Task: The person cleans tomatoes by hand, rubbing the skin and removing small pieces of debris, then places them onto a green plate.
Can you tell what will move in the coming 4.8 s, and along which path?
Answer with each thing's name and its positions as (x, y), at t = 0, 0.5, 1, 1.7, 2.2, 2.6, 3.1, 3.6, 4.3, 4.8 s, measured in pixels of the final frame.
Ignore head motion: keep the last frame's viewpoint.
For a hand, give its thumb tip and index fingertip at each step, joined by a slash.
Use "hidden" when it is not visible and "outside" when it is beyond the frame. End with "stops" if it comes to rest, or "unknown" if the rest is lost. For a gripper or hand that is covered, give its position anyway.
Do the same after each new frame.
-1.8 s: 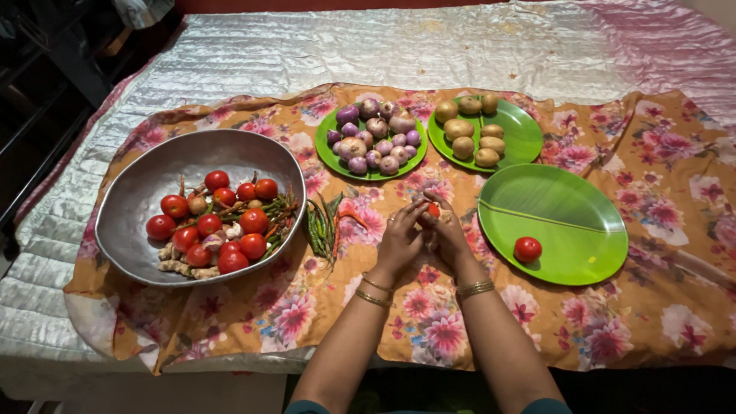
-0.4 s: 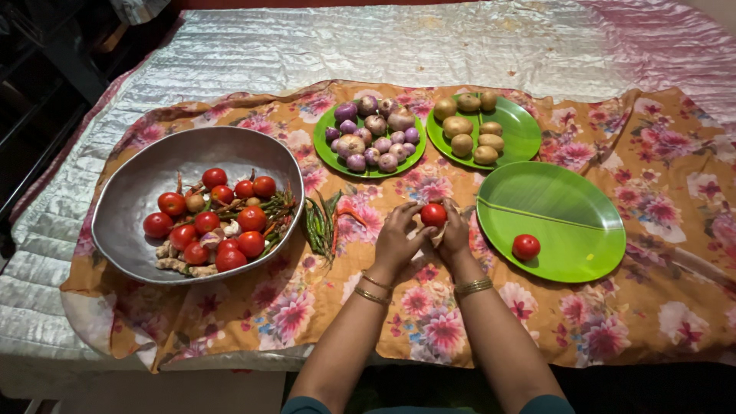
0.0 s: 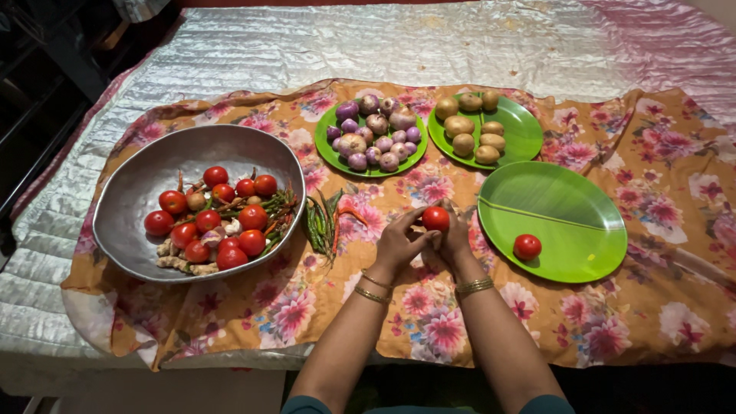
left hand: (437, 236)/(426, 207) (421, 229)/(416, 201) (427, 228)/(419, 200) (424, 223)/(418, 201) (435, 233)/(425, 205) (418, 223)/(424, 205) (433, 234)/(425, 206) (425, 226)/(423, 207) (435, 239)/(422, 215) (429, 229)/(422, 203)
right hand: (449, 201)/(434, 207) (420, 216)/(422, 201) (448, 199)/(427, 205) (436, 204)/(426, 194) (443, 199)/(431, 203) (446, 198)/(433, 203) (441, 199)/(430, 206) (448, 204)/(432, 205) (450, 199)/(433, 207) (449, 201)/(433, 197)

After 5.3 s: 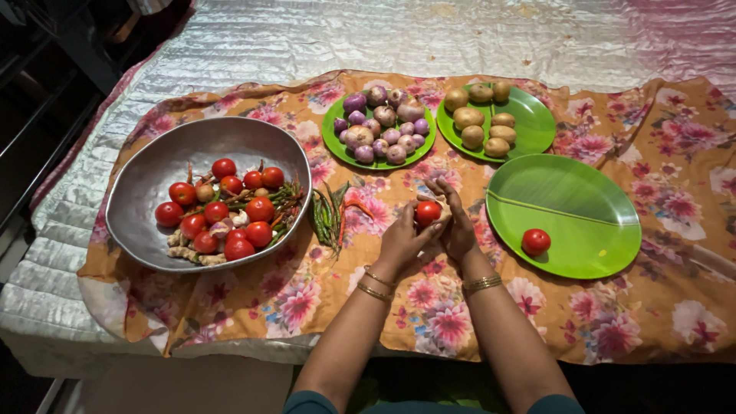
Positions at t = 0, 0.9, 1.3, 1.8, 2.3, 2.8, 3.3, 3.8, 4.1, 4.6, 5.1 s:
red tomato: (428, 213) (382, 206) (417, 225) (404, 216) (402, 223) (401, 223) (407, 224) (413, 238) (405, 228) stops
small beige wiping cloth: (440, 210) (418, 210) (440, 205) (428, 204) (435, 206) (431, 200) (442, 200) (446, 206) (432, 209) (413, 199) (428, 199)
left hand: (439, 227)/(422, 203) (377, 198)/(373, 193) (432, 227)/(428, 205) (419, 208)/(418, 197) (407, 206)/(410, 206) (402, 204)/(406, 204) (410, 205)/(412, 210) (424, 220)/(426, 218) (407, 205)/(415, 214) (391, 202)/(405, 201) (401, 205)/(414, 197)
right hand: (454, 197)/(438, 179) (445, 201)/(446, 205) (464, 192)/(457, 204) (453, 199)/(445, 203) (484, 187)/(477, 190) (459, 197)/(454, 190) (463, 191)/(462, 187) (459, 196)/(456, 189) (445, 203)/(437, 188) (416, 223)/(417, 195) (438, 204)/(433, 195)

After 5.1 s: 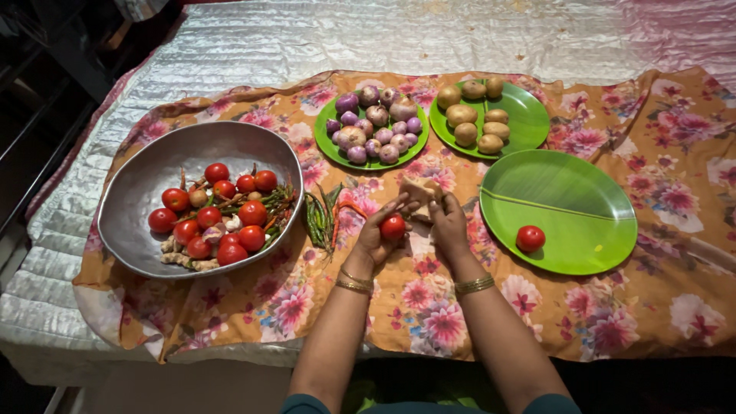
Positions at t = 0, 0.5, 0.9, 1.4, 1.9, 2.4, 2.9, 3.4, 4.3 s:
red tomato: (392, 228) (401, 233) (394, 225) (398, 230) (396, 222) (399, 223) (430, 215) (431, 215) (423, 216)
small beige wiping cloth: (420, 198) (414, 211) (414, 211) (419, 212) (426, 206) (407, 211) (439, 208) stops
left hand: (393, 204)/(407, 196) (411, 216)/(419, 208) (394, 203)/(401, 198) (400, 207)/(406, 207) (383, 199)/(401, 196) (381, 199)/(411, 200) (416, 224)/(420, 206) (425, 228)/(423, 207) (421, 225)/(419, 202)
right hand: (431, 202)/(425, 194) (419, 209)/(415, 207) (414, 225)/(413, 200) (423, 208)/(424, 196) (425, 215)/(428, 195) (394, 231)/(397, 205) (435, 204)/(430, 202) (446, 198)/(430, 202) (440, 197)/(427, 204)

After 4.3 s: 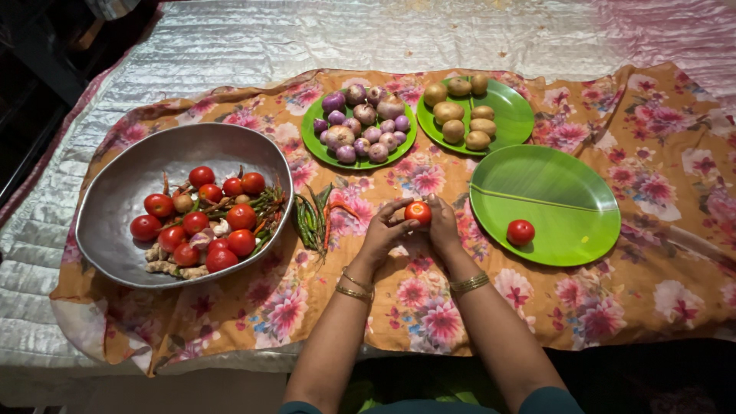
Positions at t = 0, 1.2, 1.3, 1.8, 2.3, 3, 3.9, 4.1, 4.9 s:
red tomato: (417, 214) (416, 213) (418, 211) (423, 202) (416, 199) (427, 200) (416, 200) stops
left hand: (416, 224)/(413, 201) (435, 346)/(457, 345) (427, 352)/(447, 357) (415, 203)/(409, 188) (420, 212)/(407, 190) (421, 224)/(424, 199) (419, 216)/(408, 189) stops
right hand: (433, 195)/(420, 202) (419, 206)/(414, 200) (420, 206)/(417, 199) (434, 198)/(429, 191) (429, 200)/(429, 190) (432, 207)/(431, 185) (428, 203)/(424, 193) stops

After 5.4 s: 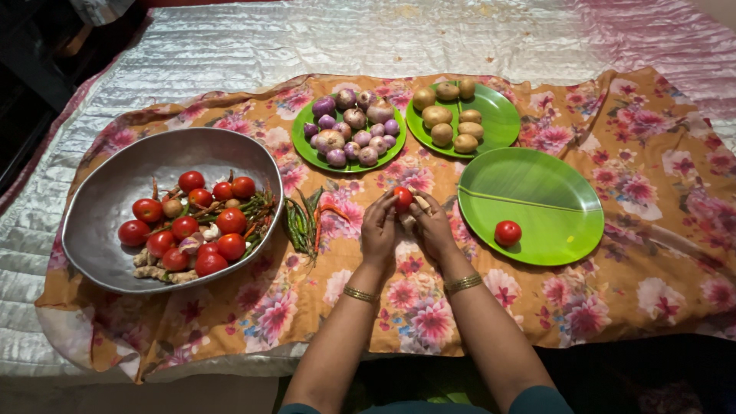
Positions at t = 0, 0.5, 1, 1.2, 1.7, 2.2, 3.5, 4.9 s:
red tomato: (400, 199) (398, 202) (408, 206) (402, 204) (410, 207) (406, 203) (420, 216) (415, 214)
left hand: (395, 209)/(398, 196) (398, 208)/(390, 192) (408, 223)/(402, 195) (410, 219)/(393, 192) (411, 224)/(402, 186) (409, 221)/(398, 192) (426, 233)/(419, 202) (415, 229)/(412, 201)
right hand: (412, 203)/(410, 189) (415, 206)/(414, 195) (412, 209)/(409, 192) (417, 199)/(411, 192) (425, 201)/(416, 193) (423, 198)/(412, 195) (434, 197)/(420, 201) (417, 210)/(411, 201)

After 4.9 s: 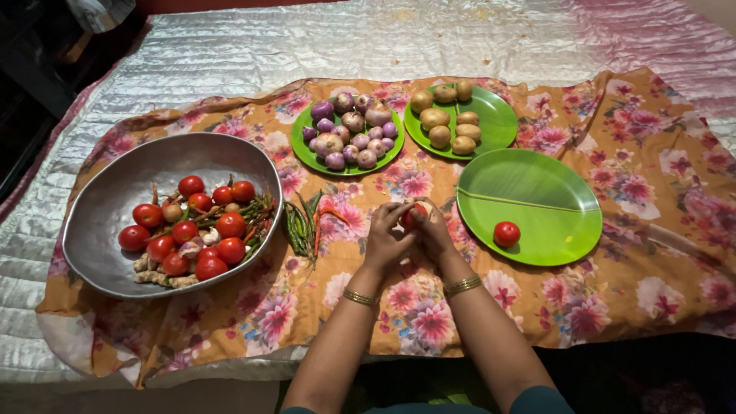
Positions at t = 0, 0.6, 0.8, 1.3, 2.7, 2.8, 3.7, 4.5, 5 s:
red tomato: (414, 216) (419, 221) (419, 218) (417, 211) (408, 207) (406, 207) (420, 215) (401, 207) (415, 217)
small beige wiping cloth: hidden (417, 206) (418, 211) (423, 224) (423, 215) (422, 215) (419, 231) (424, 208) (432, 208)
left hand: (414, 231)/(411, 203) (421, 235)/(410, 212) (418, 231)/(409, 208) (408, 220)/(407, 201) (397, 212)/(396, 200) (401, 213)/(396, 199) (421, 232)/(413, 205) (409, 218)/(392, 198) (418, 230)/(405, 206)
right hand: (416, 212)/(410, 203) (430, 202)/(419, 205) (422, 205)/(415, 209) (431, 197)/(421, 200) (425, 196)/(418, 200) (425, 200)/(417, 199) (432, 199)/(420, 203) (419, 202)/(418, 204) (428, 198)/(421, 202)

